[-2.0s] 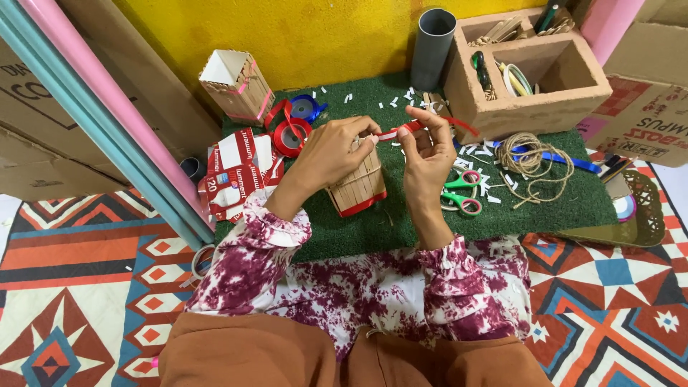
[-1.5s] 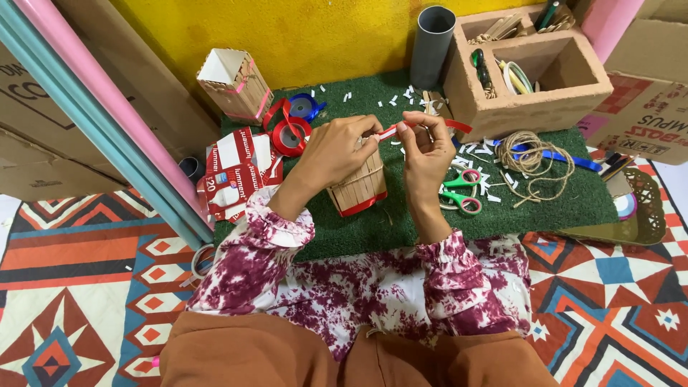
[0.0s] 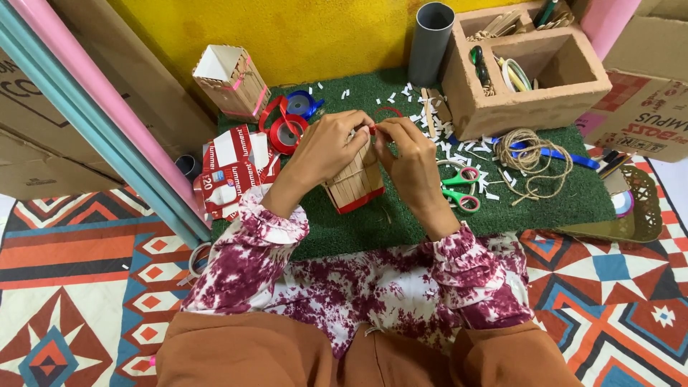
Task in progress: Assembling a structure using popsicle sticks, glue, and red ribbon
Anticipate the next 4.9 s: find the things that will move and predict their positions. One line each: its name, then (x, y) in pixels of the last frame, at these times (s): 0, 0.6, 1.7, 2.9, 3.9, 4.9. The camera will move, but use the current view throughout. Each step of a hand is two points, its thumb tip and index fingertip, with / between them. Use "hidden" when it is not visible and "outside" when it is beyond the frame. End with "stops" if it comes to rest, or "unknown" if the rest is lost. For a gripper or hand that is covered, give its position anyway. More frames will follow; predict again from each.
red ribbon strip: (375, 127) (375, 130) (377, 131) (394, 135) (395, 152) (393, 152)
left hand: (364, 132)/(364, 137) (367, 133)/(367, 138) (367, 131)/(365, 139) (367, 137)/(365, 135) stops
right hand: (380, 132)/(377, 128) (379, 131)/(377, 131) (377, 134)/(377, 134) (395, 139)/(394, 140) (386, 148)/(377, 146) (385, 147)/(376, 145)

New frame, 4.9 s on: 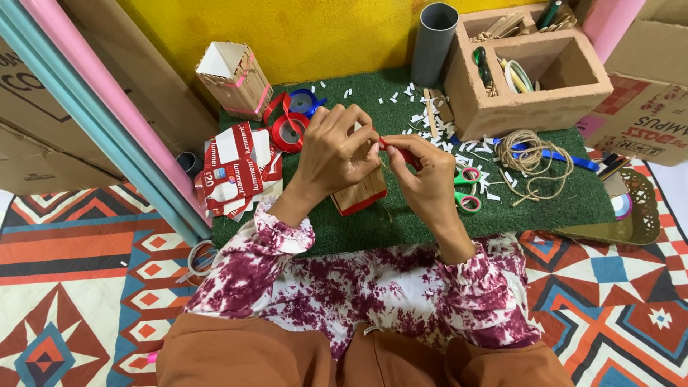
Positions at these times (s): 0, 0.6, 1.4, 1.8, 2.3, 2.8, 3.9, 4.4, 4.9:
red ribbon strip: (400, 151) (395, 143) (392, 135) (396, 133) (398, 128) (396, 127) (386, 137) stops
left hand: (377, 139)/(367, 141) (383, 140)/(383, 120) (375, 140)/(369, 139) (374, 138)/(371, 142) stops
right hand: (392, 146)/(382, 143) (399, 142)/(390, 143) (407, 132)/(394, 137) (396, 131)/(390, 135) (399, 129)/(393, 128) (382, 141)/(388, 133) (388, 138)/(387, 140) (388, 139)/(386, 140) (385, 144)/(385, 140)

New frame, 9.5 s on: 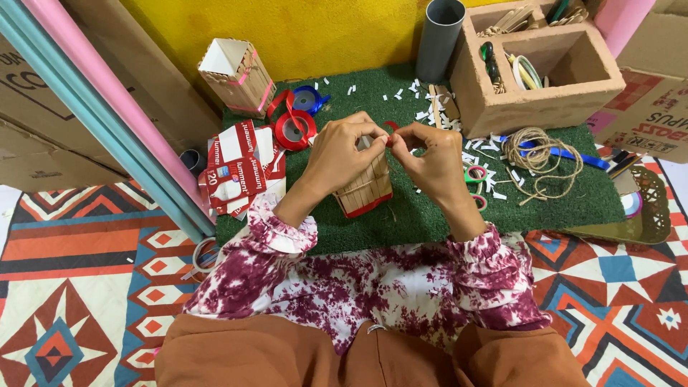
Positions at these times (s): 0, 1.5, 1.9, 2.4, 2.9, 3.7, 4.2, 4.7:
red ribbon strip: (390, 137) (391, 144) (391, 142) (391, 141) (399, 136) (390, 147) (402, 167) (406, 191)
left hand: (379, 142)/(383, 146) (381, 144)/(384, 147) (379, 143)/(383, 146) (379, 143)/(383, 148) (378, 143)/(381, 146) (376, 139)/(379, 149) (381, 163)/(380, 152) (383, 170)/(386, 154)
right hand: (394, 134)/(390, 141) (397, 150)/(396, 145) (395, 146)/(394, 145) (395, 142)/(393, 142) (437, 131)/(434, 132) (395, 150)/(398, 149) (398, 166)/(395, 163) (397, 182)/(395, 181)

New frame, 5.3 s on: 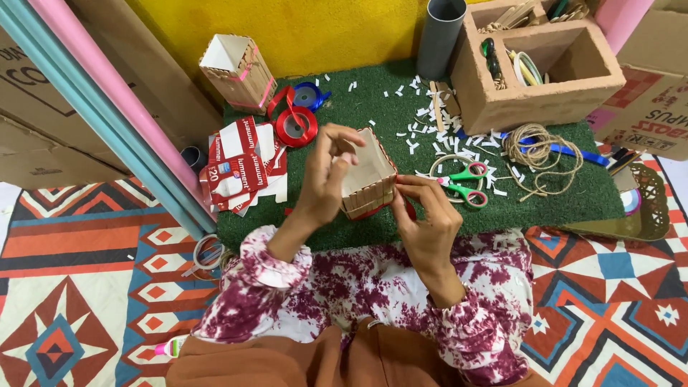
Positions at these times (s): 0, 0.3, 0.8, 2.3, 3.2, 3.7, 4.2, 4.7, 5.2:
popsicle stick box with red trim: (364, 176) (361, 183) (349, 178) (341, 172) (340, 172) (340, 173) (342, 172) (338, 171) (352, 180)
red ribbon strip: (404, 196) (404, 199) (402, 187) (373, 151) (370, 149) (368, 151) (367, 150) (363, 152) (364, 165)
left hand: (348, 156)/(359, 142) (372, 162)/(390, 144) (364, 147)/(360, 144) (365, 138)/(369, 137) (360, 138)/(366, 138) (361, 139)/(367, 138) (362, 137)/(368, 136) (360, 136)/(366, 136) (368, 153)/(353, 157)
right hand: (398, 187)/(398, 188) (399, 189)/(399, 187) (393, 172)/(393, 170) (374, 150)/(373, 148) (364, 155)/(367, 153) (367, 156)/(369, 156) (367, 160)/(367, 162) (360, 170)/(359, 170) (360, 181)/(363, 182)

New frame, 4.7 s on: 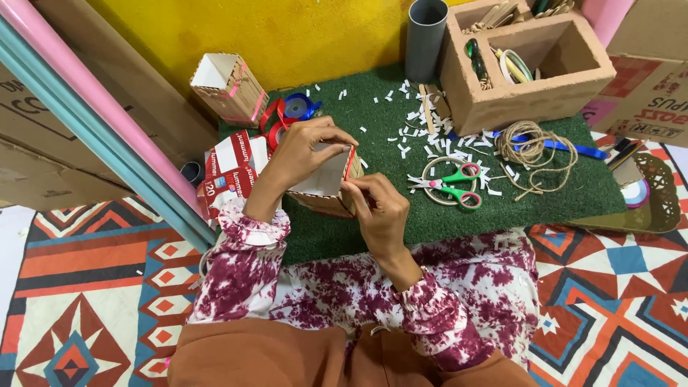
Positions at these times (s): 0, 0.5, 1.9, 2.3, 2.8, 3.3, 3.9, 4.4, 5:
popsicle stick box with red trim: (326, 183) (340, 190) (328, 190) (326, 186) (325, 184) (323, 184) (327, 183) (335, 197) (344, 185)
red ribbon strip: (349, 162) (351, 175) (330, 173) (322, 170) (317, 168) (312, 169) (312, 165) (338, 163) (352, 146)
left hand: (345, 147)/(352, 147) (354, 163)/(341, 168) (321, 181)/(319, 177) (311, 177)/(308, 172) (286, 175)/(288, 177) (289, 175)/(287, 183) (286, 167)/(287, 173) (316, 164)/(315, 167) (336, 150)/(335, 150)
right hand: (347, 181)/(346, 181) (347, 191)/(350, 192) (348, 167)/(345, 166) (337, 161)/(343, 168) (343, 161)/(339, 163) (336, 156)/(343, 162) (333, 163)/(331, 159) (363, 155)/(363, 164) (369, 149)/(362, 151)

